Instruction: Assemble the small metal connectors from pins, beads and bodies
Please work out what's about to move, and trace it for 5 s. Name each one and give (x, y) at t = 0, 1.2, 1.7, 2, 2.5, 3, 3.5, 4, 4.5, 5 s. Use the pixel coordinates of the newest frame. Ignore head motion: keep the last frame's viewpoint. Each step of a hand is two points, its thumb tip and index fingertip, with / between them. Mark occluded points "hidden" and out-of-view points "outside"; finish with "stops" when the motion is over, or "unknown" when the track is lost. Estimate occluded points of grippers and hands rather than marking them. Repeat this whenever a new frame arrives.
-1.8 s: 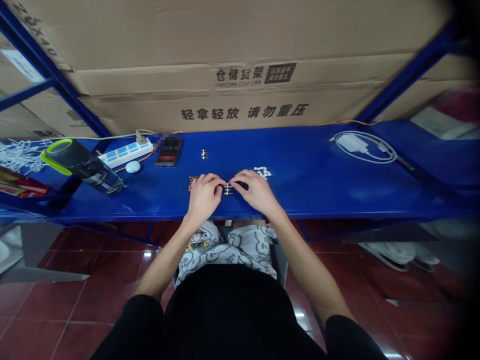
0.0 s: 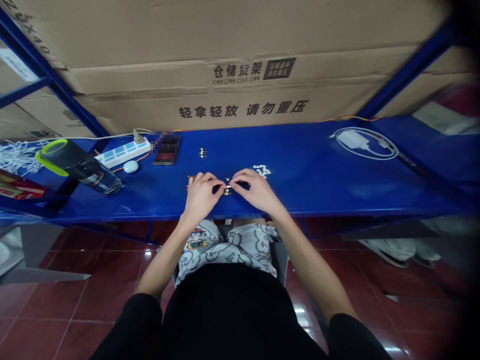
left hand: (224, 185)/(224, 187) (224, 186)/(225, 187) (224, 186)/(225, 186) (224, 186)/(225, 186) (224, 184)/(225, 185) (219, 183)/(225, 181) (216, 187)/(227, 181) (216, 188)/(227, 179) (217, 188)/(227, 179) (208, 185)/(222, 174)
right hand: (233, 183)/(230, 186) (233, 180)/(231, 182) (233, 181)/(231, 183) (232, 181)/(230, 183) (233, 181)/(230, 183) (236, 181)/(232, 183) (244, 181)/(235, 174) (243, 185)/(235, 172) (243, 185)/(235, 173) (230, 188)/(229, 169)

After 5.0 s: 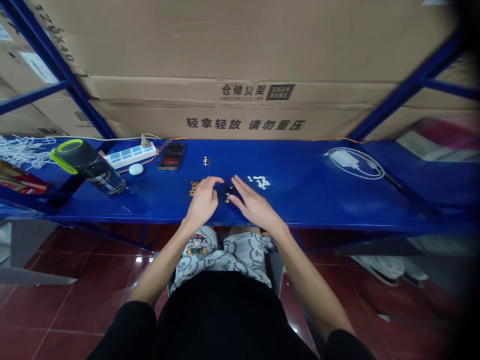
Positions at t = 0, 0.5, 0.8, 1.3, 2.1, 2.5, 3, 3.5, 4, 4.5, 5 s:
left hand: (211, 192)/(224, 183) (206, 186)/(216, 177) (207, 183)/(215, 176) (210, 182)/(218, 178) (215, 185)/(226, 184) (216, 185)/(226, 184) (195, 180)/(203, 180) (202, 193)/(204, 193) (223, 204)/(225, 204) (233, 202)/(235, 203) (233, 201)/(234, 202)
right hand: (232, 196)/(231, 178) (228, 202)/(221, 190) (231, 203)/(224, 191) (230, 193)/(220, 192) (213, 174)/(202, 171) (215, 170)/(202, 165) (265, 176)/(253, 170) (261, 179)/(252, 175) (255, 183)/(249, 180) (243, 190)/(239, 191) (239, 198)/(235, 200)

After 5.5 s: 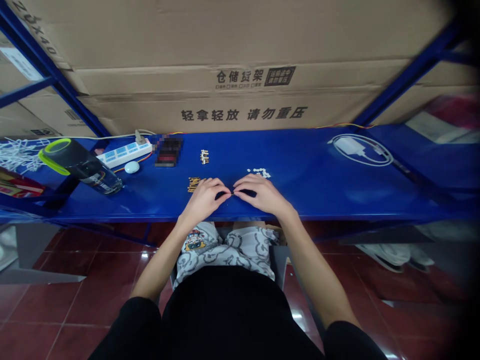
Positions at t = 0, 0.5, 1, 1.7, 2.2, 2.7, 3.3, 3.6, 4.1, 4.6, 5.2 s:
left hand: (230, 195)/(230, 195) (227, 187)/(228, 189) (227, 185)/(229, 186) (229, 188)/(231, 188) (231, 191)/(232, 191) (229, 187)/(230, 187) (232, 192)/(231, 192) (230, 193)/(230, 193) (221, 192)/(231, 187) stops
right hand: (236, 193)/(233, 195) (238, 190)/(232, 191) (239, 189)/(234, 189) (239, 189)/(234, 189) (238, 193)/(234, 194) (238, 188)/(234, 188) (235, 192)/(229, 190) (233, 194)/(228, 194) (232, 193)/(230, 195) (238, 185)/(227, 180) (238, 185)/(227, 179)

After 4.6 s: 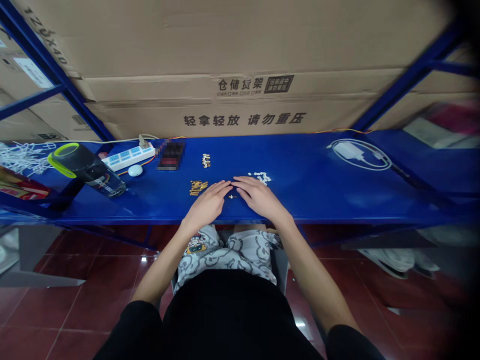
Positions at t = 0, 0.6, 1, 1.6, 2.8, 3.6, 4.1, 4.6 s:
gold connector pin: hidden hidden hidden hidden hidden hidden (209, 193) (225, 189)
left hand: (221, 196)/(233, 187) (222, 196)/(233, 187) (222, 197)/(233, 187) (222, 197)/(234, 188) (200, 189)/(200, 189) (200, 190)/(200, 190) (203, 193)/(204, 194) (221, 189)/(221, 192)
right hand: (239, 188)/(229, 183) (239, 188)/(228, 183) (239, 188)/(228, 183) (242, 186)/(233, 182) (249, 182)/(244, 180) (249, 182)/(243, 180) (248, 182)/(244, 180) (245, 182)/(241, 183)

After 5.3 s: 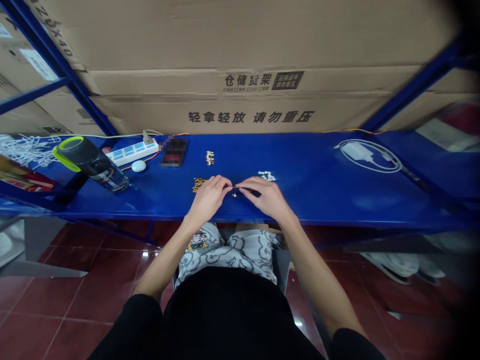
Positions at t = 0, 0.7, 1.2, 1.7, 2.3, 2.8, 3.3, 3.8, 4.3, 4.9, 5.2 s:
left hand: (231, 188)/(231, 188) (234, 189)/(235, 187) (233, 188)/(234, 188) (236, 192)/(236, 192) (227, 188)/(233, 187) (220, 190)/(234, 186) (220, 190)/(234, 186) (221, 191)/(234, 185) (221, 193)/(234, 186) (201, 184)/(202, 182) (202, 189)/(206, 184)
right hand: (243, 188)/(234, 188) (244, 186)/(239, 187) (241, 188)/(241, 185) (239, 193)/(237, 191) (240, 188)/(236, 191) (239, 188)/(234, 189) (244, 186)/(233, 179) (245, 187)/(234, 180) (245, 190)/(233, 182) (252, 181)/(253, 172) (249, 183)/(245, 180)

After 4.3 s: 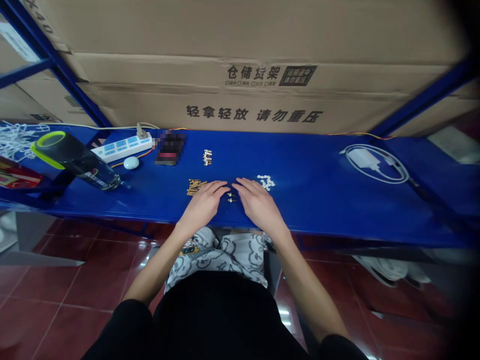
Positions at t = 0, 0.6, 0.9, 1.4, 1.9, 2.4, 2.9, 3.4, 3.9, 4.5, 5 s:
gold connector pin: hidden hidden hidden hidden (215, 195) (215, 194) (233, 187) (231, 188) (231, 191) (233, 193) (236, 197)
left hand: (217, 196)/(231, 189) (196, 187)/(198, 184) (197, 191)/(202, 186) (201, 197)/(203, 186) (210, 205)/(215, 195) (211, 194)/(212, 196) (229, 188)/(230, 189) (228, 187)/(231, 190) (229, 187)/(230, 191) (233, 192)/(232, 198) (236, 196)/(232, 201)
right hand: (242, 194)/(231, 185) (250, 186)/(252, 175) (247, 187)/(243, 183) (245, 188)/(243, 181) (247, 187)/(241, 184) (247, 186)/(243, 180) (246, 184)/(242, 184) (240, 192)/(232, 188) (239, 195)/(233, 192) (238, 197)/(231, 196) (235, 200)/(234, 201)

